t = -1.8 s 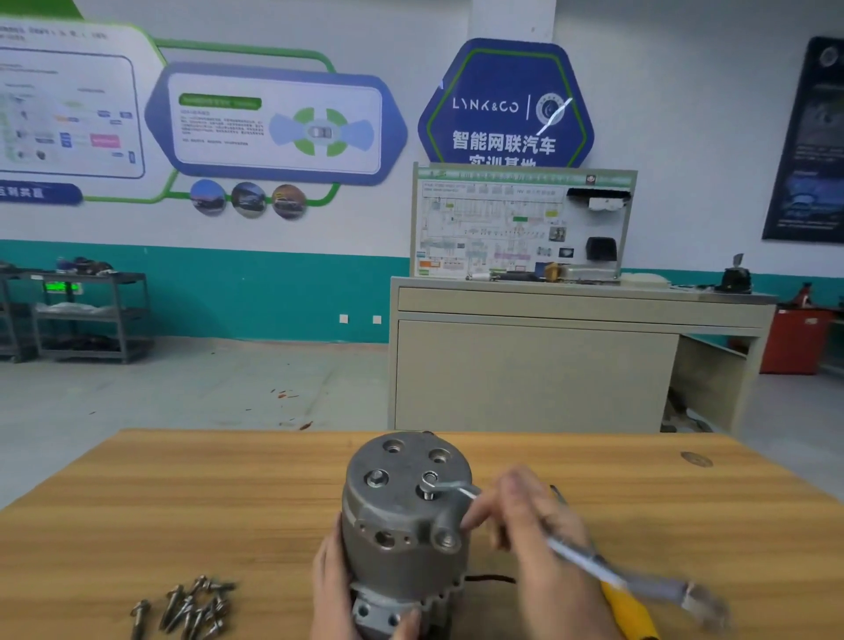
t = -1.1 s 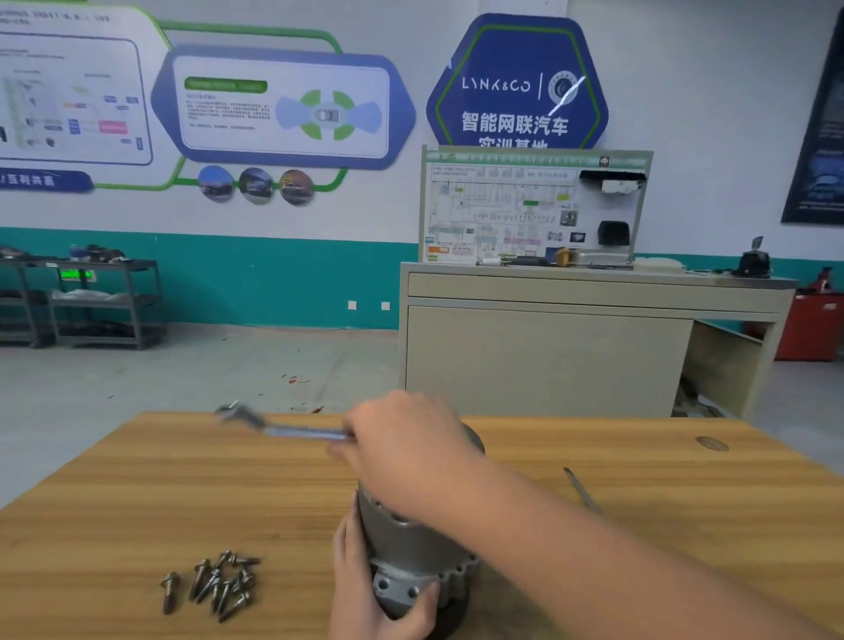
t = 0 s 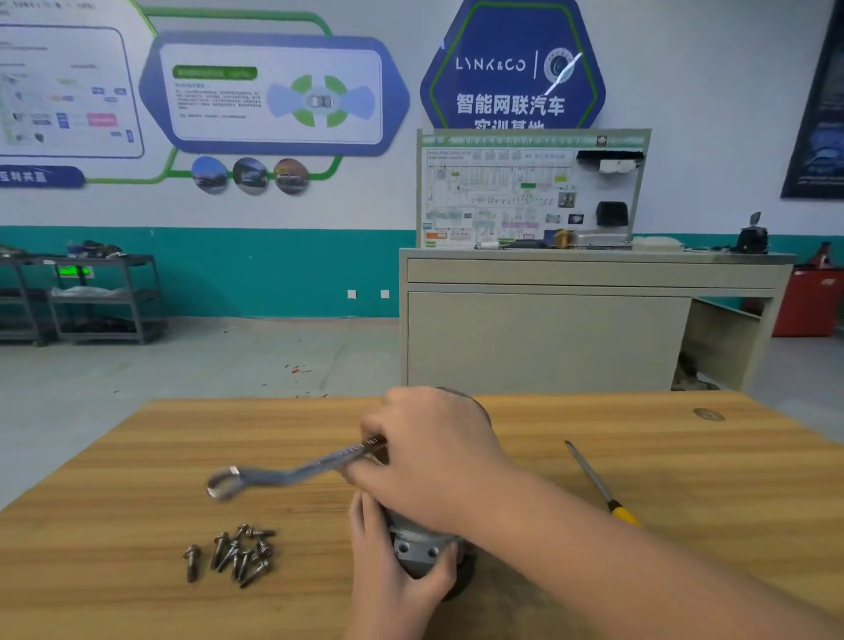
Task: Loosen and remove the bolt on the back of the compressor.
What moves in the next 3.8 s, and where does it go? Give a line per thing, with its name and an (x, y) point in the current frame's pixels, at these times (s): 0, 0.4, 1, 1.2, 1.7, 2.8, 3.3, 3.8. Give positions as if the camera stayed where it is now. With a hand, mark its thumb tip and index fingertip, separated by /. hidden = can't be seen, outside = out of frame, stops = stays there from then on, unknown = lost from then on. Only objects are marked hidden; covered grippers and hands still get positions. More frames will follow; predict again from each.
silver offset ring wrench: (336, 459) (585, 437) (344, 397) (402, 512) (481, 370) (606, 452) (510, 467) (492, 444)
left hand: (460, 549)/(385, 460) (462, 546)/(379, 457) (462, 548)/(372, 459) (463, 546)/(385, 457) (460, 548)/(373, 458) (466, 395)/(467, 370) (250, 497)/(239, 506) (339, 420)/(352, 414)
right hand: (316, 448)/(373, 459) (536, 408)/(514, 420) (356, 397)/(372, 405) (373, 479)/(416, 488) (464, 365)/(476, 376) (522, 398)/(516, 403) (448, 416)/(462, 440) (446, 401)/(459, 430)

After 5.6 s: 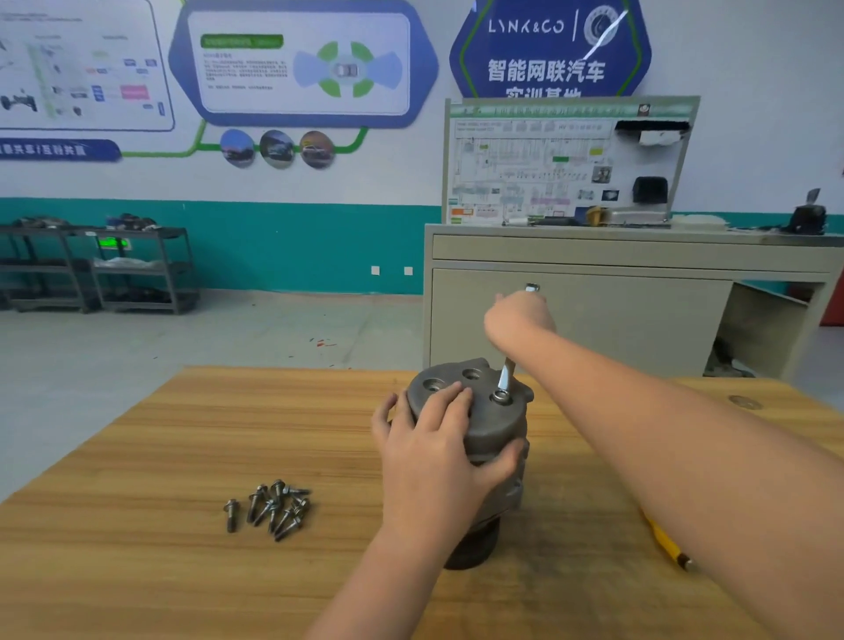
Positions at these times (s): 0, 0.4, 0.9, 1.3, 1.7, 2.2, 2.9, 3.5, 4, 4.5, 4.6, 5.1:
silver offset ring wrench: (516, 343) (362, 354) (535, 444) (580, 366) (477, 345) (572, 466) (398, 358) (533, 353) (522, 425) (443, 337) (391, 351) (524, 348)
gray metal compressor casing: (468, 442) (459, 449) (462, 433) (468, 436) (467, 440) (464, 437) (467, 443) (468, 436) (452, 431) (459, 429) (458, 431) (467, 430)
steel flange bolt: (501, 397) (501, 392) (499, 379) (508, 397) (503, 401) (507, 387) (510, 392) (511, 395) (469, 385) (494, 382) (497, 383) (511, 388)
left hand: (516, 440)/(466, 402) (487, 428)/(442, 409) (481, 476)/(384, 401) (473, 488)/(435, 423) (466, 507)/(415, 423) (474, 534)/(416, 428) (467, 526)/(417, 423) (470, 516)/(423, 424) (458, 506)/(415, 422) (461, 502)/(413, 416) (461, 504)/(414, 417) (470, 510)/(423, 419)
right hand: (500, 311)/(500, 310) (330, 351)/(348, 356) (484, 407)/(503, 450) (577, 356)/(574, 369) (465, 331)/(463, 320) (514, 445)/(518, 461) (388, 366)/(406, 373) (525, 344)/(525, 357) (463, 437)/(469, 416) (436, 344)/(443, 350) (403, 366)/(405, 362) (504, 333)/(515, 364)

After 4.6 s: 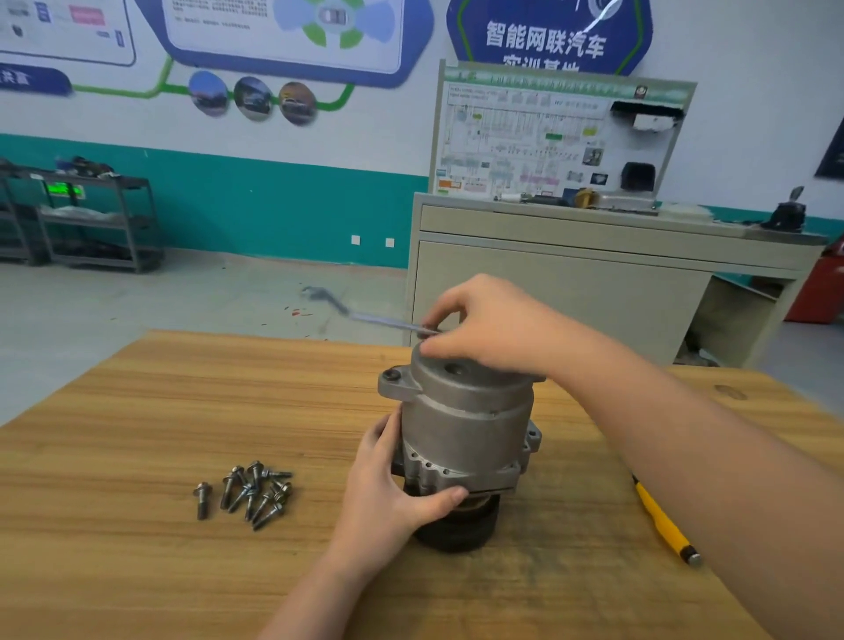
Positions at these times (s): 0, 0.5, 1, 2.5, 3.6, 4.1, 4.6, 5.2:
silver offset ring wrench: (400, 325) (541, 328) (615, 412) (634, 388) (428, 310) (511, 311) (644, 359) (423, 329)
right hand: (413, 342)/(416, 338) (520, 311)/(530, 346) (537, 383)/(519, 371) (531, 347)/(511, 343) (429, 333)/(435, 345) (491, 300)/(491, 325) (558, 315)/(527, 329) (454, 334)/(441, 336)

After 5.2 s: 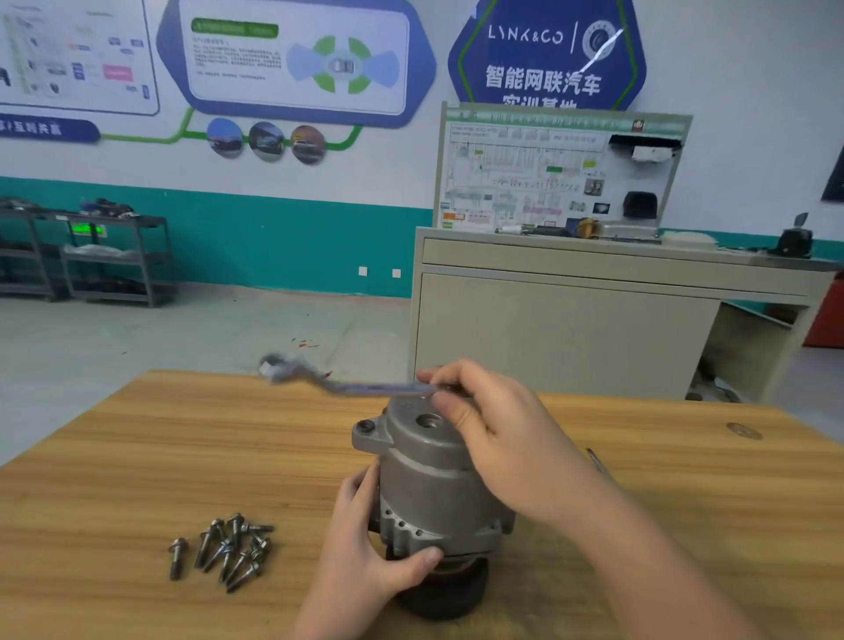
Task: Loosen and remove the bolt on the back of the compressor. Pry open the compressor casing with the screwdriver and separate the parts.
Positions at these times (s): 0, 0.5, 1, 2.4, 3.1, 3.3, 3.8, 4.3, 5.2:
silver offset ring wrench: (385, 389) (432, 354) (557, 413) (589, 535) stops
yellow-handled screwdriver: hidden hidden hidden (660, 535) (660, 535) (660, 535) (660, 535) (660, 535) (629, 313)
gray metal compressor casing: (442, 475) (461, 488) (459, 480) (447, 483) (428, 511) (469, 512) (481, 529) (432, 521) (425, 538)
compressor base with black pulley: (440, 587) (445, 592) (451, 591) (448, 590) (478, 583) (554, 522) (558, 531) (521, 528) (525, 533)
left hand: (445, 563)/(389, 450) (511, 429)/(522, 427) (352, 359)/(358, 367) (514, 464)/(468, 363) (454, 553)/(415, 411) (483, 541)/(427, 423) (513, 489)/(455, 392) (402, 450)/(398, 406) (495, 517)/(436, 475)
right hand: (427, 387)/(413, 390) (494, 353)/(474, 336) (511, 408)/(512, 425) (492, 506)/(460, 511) (481, 512)/(460, 519) (559, 476)/(540, 477) (584, 475)/(563, 493) (588, 478)/(579, 490) (713, 235)/(675, 261)

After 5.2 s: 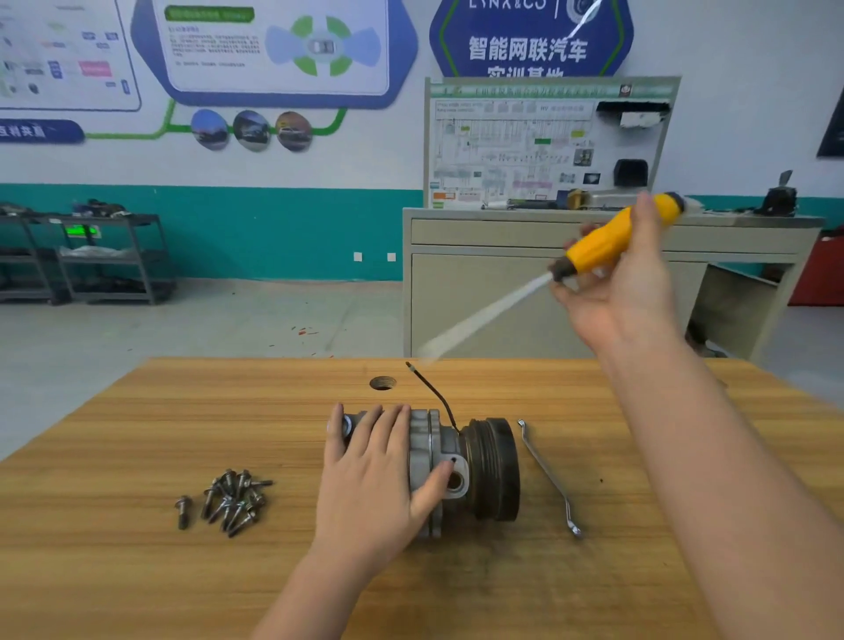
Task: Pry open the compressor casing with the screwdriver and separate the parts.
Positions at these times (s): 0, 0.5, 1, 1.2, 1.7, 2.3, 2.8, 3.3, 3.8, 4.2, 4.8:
yellow-handled screwdriver: (561, 269) (441, 287) (399, 283) (368, 282) (276, 342) (417, 308) (444, 343) (461, 352) (489, 367) (604, 447) (593, 497)
gray metal compressor casing: (389, 472) (385, 472) (383, 472) (372, 470) (388, 470) (385, 514) (389, 512) (401, 529) (399, 522) stops
compressor base with black pulley: (484, 470) (486, 470) (488, 470) (480, 465) (490, 498) (513, 525) (518, 523) (511, 524) (516, 499) stops
left hand: (449, 452)/(406, 426) (464, 499)/(398, 434) (467, 501)/(401, 428) (433, 516)/(397, 410) (454, 512)/(425, 414) (445, 610)/(422, 476) outside/(432, 499) (466, 522)/(423, 435) (464, 521)/(414, 426) (389, 453)/(334, 409) (462, 484)/(483, 547)
right hand: (626, 194)/(598, 219) (434, 183)/(438, 210) (371, 179)/(381, 207) (322, 188)/(336, 215) (189, 330)/(228, 335) (435, 207)/(446, 251) (492, 228)/(495, 281) unknown

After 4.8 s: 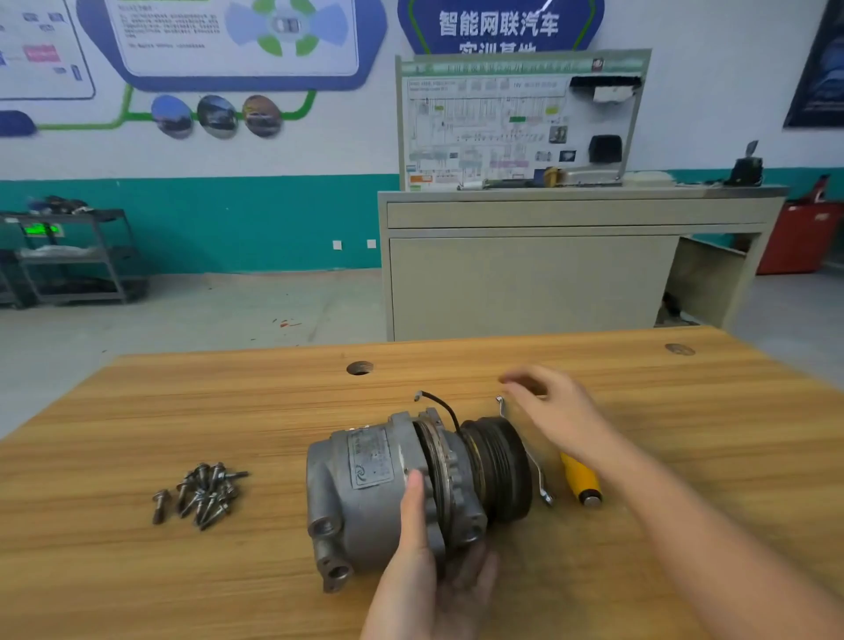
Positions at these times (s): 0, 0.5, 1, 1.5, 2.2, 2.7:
gray metal compressor casing: (373, 499) (373, 497) (371, 499) (397, 399) (473, 395) (471, 336)
compressor base with black pulley: (487, 474) (491, 473) (487, 479) (443, 481) (472, 482) (467, 464)
left hand: (428, 457)/(454, 518) (451, 487)/(457, 479) (440, 449)/(455, 461) (444, 486)/(390, 404) (475, 469)/(439, 389) (467, 426)/(429, 348)
right hand: (505, 386)/(493, 375) (346, 428)/(396, 449) (386, 418)/(383, 439) (444, 372)/(424, 391) (521, 383)/(490, 380) (539, 312)/(506, 311)

